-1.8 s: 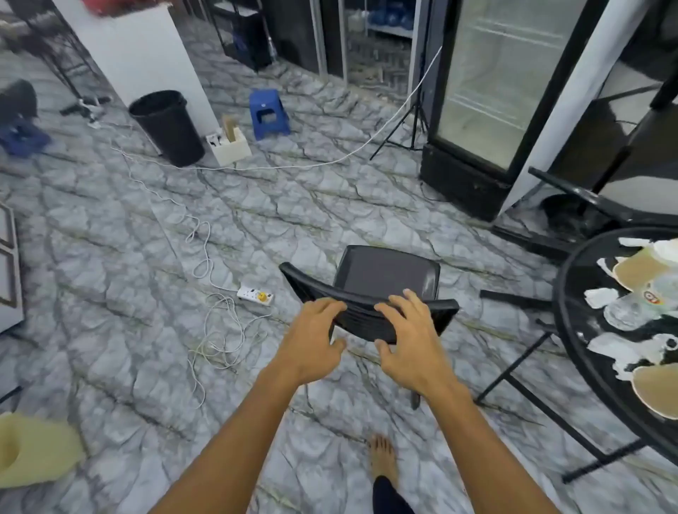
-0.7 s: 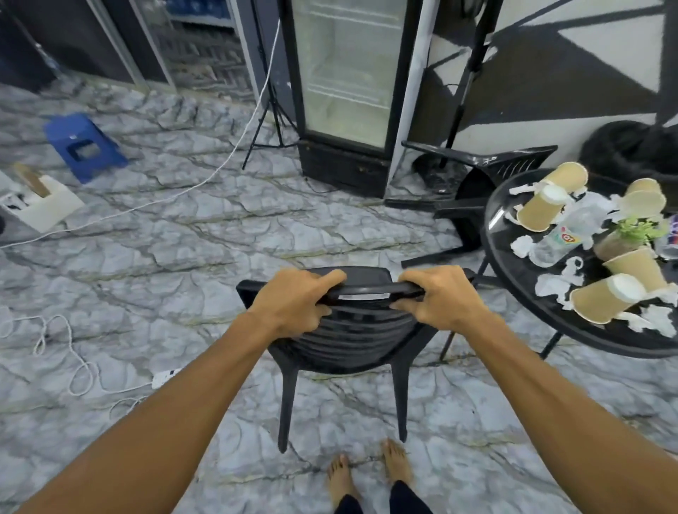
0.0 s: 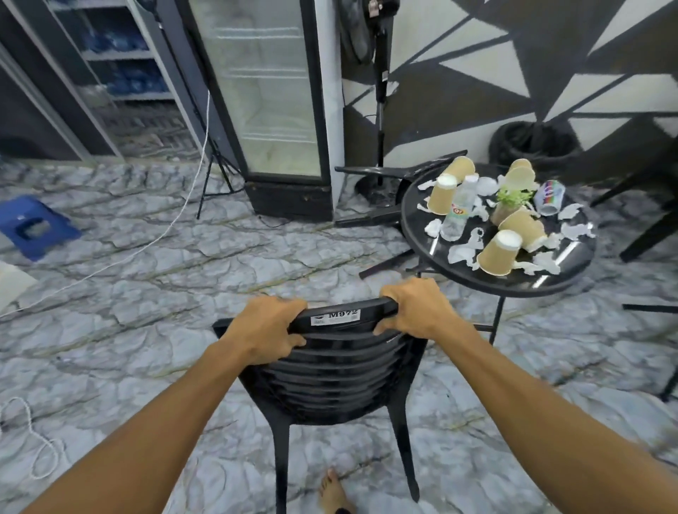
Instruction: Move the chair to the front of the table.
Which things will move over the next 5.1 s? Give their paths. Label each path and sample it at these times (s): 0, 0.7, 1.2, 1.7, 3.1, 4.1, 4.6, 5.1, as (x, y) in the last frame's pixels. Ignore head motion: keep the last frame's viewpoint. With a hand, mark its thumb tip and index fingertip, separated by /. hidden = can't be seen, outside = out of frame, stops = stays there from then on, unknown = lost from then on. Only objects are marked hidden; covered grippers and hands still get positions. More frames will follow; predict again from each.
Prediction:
black plastic chair: (334, 371) (568, 450) (615, 436) (624, 443) (558, 385) (521, 363) (524, 391) (509, 379)
left hand: (307, 337)/(296, 319) (563, 411)/(565, 386) (632, 445)/(676, 416) (626, 448)/(655, 415) (604, 389)/(605, 371) (574, 347)/(567, 310) (582, 442)/(579, 438) (562, 423)/(558, 421)
right hand: (373, 332)/(391, 308) outside outside outside outside (657, 352)/(647, 324) (676, 449)/outside (655, 437)/outside

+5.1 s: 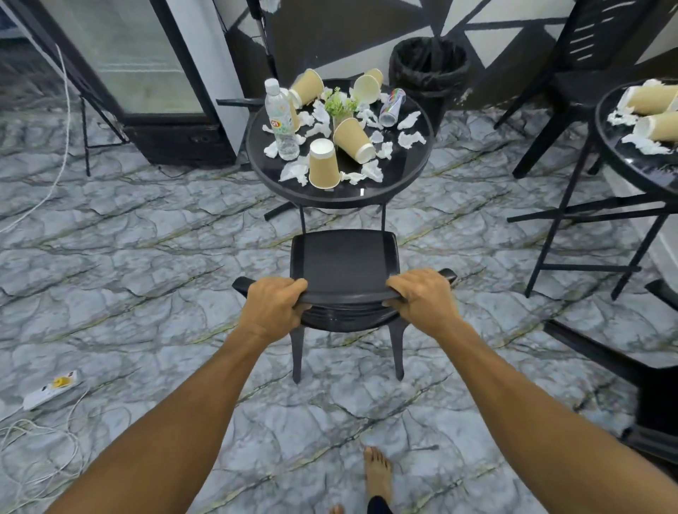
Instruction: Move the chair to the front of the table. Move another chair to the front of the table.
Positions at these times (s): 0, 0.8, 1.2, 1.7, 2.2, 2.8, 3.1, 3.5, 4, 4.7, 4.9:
black plastic chair: (345, 286) (348, 290) (350, 287) (349, 291) (350, 307) (321, 290) (321, 290) (321, 290) (321, 290) hidden hidden
left hand: (302, 301)/(290, 299) (297, 311)/(301, 303) (286, 311)/(292, 300) (325, 317)/(310, 305) (375, 325)/(365, 297) (515, 376)/(508, 345) (581, 298)/(570, 277) (576, 216)/(567, 205) (550, 105)/(544, 100) (487, 22)/(479, 21) (462, 11)/(456, 11)
right hand: (384, 302)/(396, 292) (398, 308)/(406, 300) (392, 305)/(401, 295) (376, 315)/(395, 299) (400, 332)/(408, 302) (541, 379)/(540, 353) (632, 308)/(626, 287) (600, 227)/(591, 219) (572, 105)/(566, 102) (500, 17)/(493, 18) (473, 6)/(467, 7)

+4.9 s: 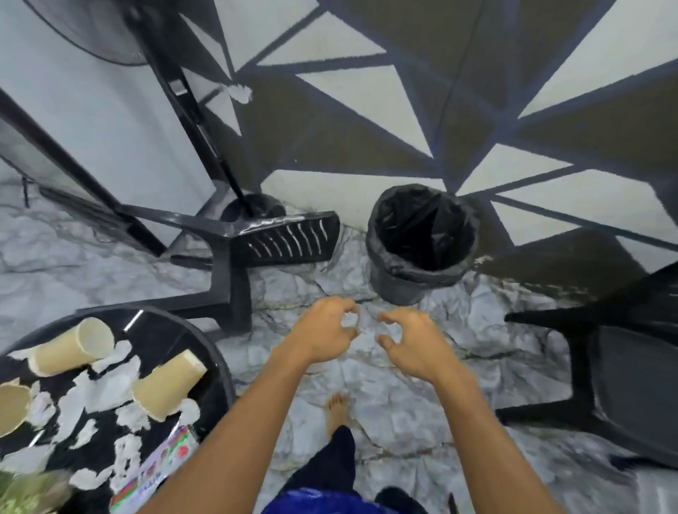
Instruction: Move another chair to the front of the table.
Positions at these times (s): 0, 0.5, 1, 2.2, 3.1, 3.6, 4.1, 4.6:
black plastic chair: (242, 254) (242, 254) (242, 254) (225, 254) (232, 233) (191, 209) (190, 200) (164, 199)
left hand: (358, 328)/(357, 313) (330, 214)/(327, 204) (302, 177)/(298, 171) (297, 211)/(299, 209) (254, 167)/(238, 157) (203, 160)/(203, 148) (149, 129)/(137, 128) (121, 141)/(83, 134)
right hand: (378, 334)/(379, 315) (352, 212)/(347, 203) (318, 169)/(313, 163) (315, 209)/(302, 200) (222, 159)/(218, 160) (172, 120)/(152, 117) (170, 128)/(143, 103) (127, 120)/(99, 96)

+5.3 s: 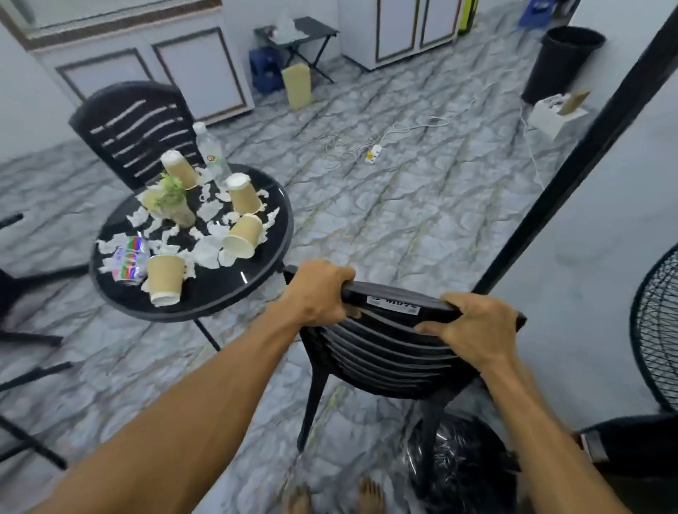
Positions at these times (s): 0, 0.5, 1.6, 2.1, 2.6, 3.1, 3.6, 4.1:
black plastic chair: (390, 350) (300, 385) (254, 355) (257, 357) (261, 360) (254, 362) (252, 365) (261, 387)
left hand: (360, 313)/(337, 294) (251, 360)/(210, 349) (194, 335)/(157, 323) (208, 366)/(180, 362) (214, 363)/(186, 361) (202, 357)/(175, 350) (208, 373)/(182, 372) (226, 429)/(213, 432)
right hand: (414, 327)/(442, 316) (304, 341)/(328, 318) (258, 296)/(266, 267) (274, 324)/(280, 301) (281, 325)/(289, 301) (273, 319)/(278, 294) (274, 334)/(283, 307) (307, 381)/(310, 360)

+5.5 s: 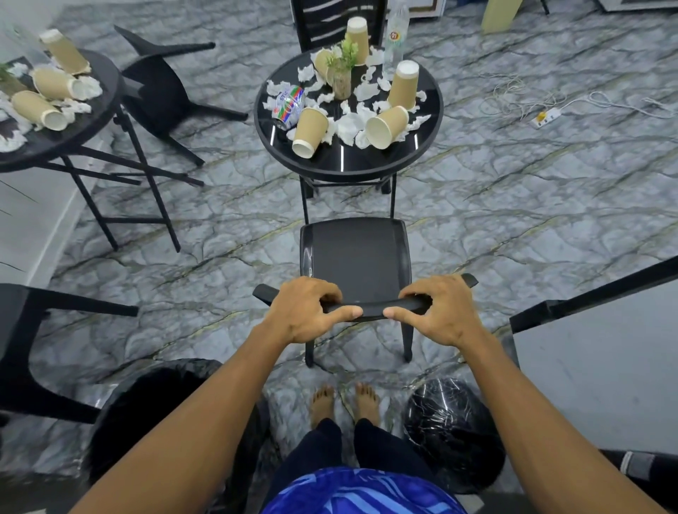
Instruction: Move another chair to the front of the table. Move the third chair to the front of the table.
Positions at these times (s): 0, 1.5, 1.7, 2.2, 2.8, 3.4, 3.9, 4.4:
black plastic chair: (356, 281) (315, 227) stops
left hand: (359, 303)/(336, 311) (137, 141)/(140, 136) (134, 121)/(138, 118) (147, 38)/(147, 37) outside outside outside outside
right hand: (386, 303)/(404, 305) (166, 132)/(176, 128) (162, 109)/(170, 105) (164, 35)/(169, 34) outside outside outside outside

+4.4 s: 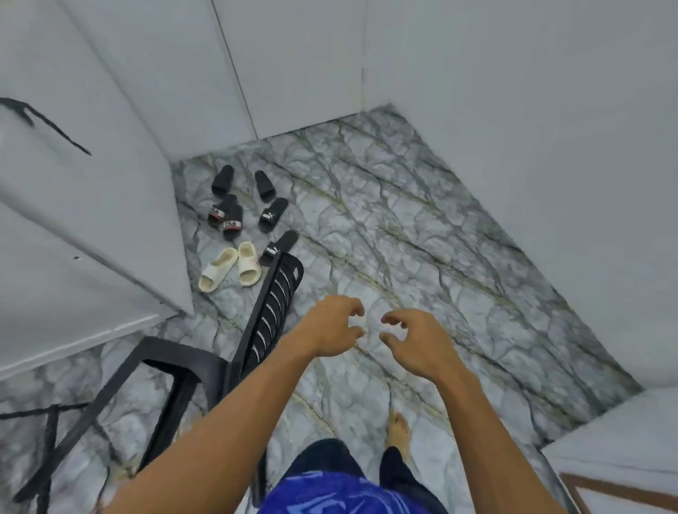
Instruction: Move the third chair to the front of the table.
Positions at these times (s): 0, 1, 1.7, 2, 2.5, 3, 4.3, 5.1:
black plastic chair: (207, 376) (207, 376) (204, 377) (175, 370) (152, 413) (133, 459) (34, 409) (17, 443)
left hand: (362, 325)/(361, 308) (262, 233)/(260, 234) (273, 252)/(269, 253) (208, 238)/(207, 231) (76, 348)/(50, 354) outside outside outside
right hand: (381, 332)/(381, 319) (282, 222)/(279, 224) (287, 252)/(275, 246) (242, 236)/(232, 232) (87, 314)/(78, 290) (23, 380)/outside outside outside

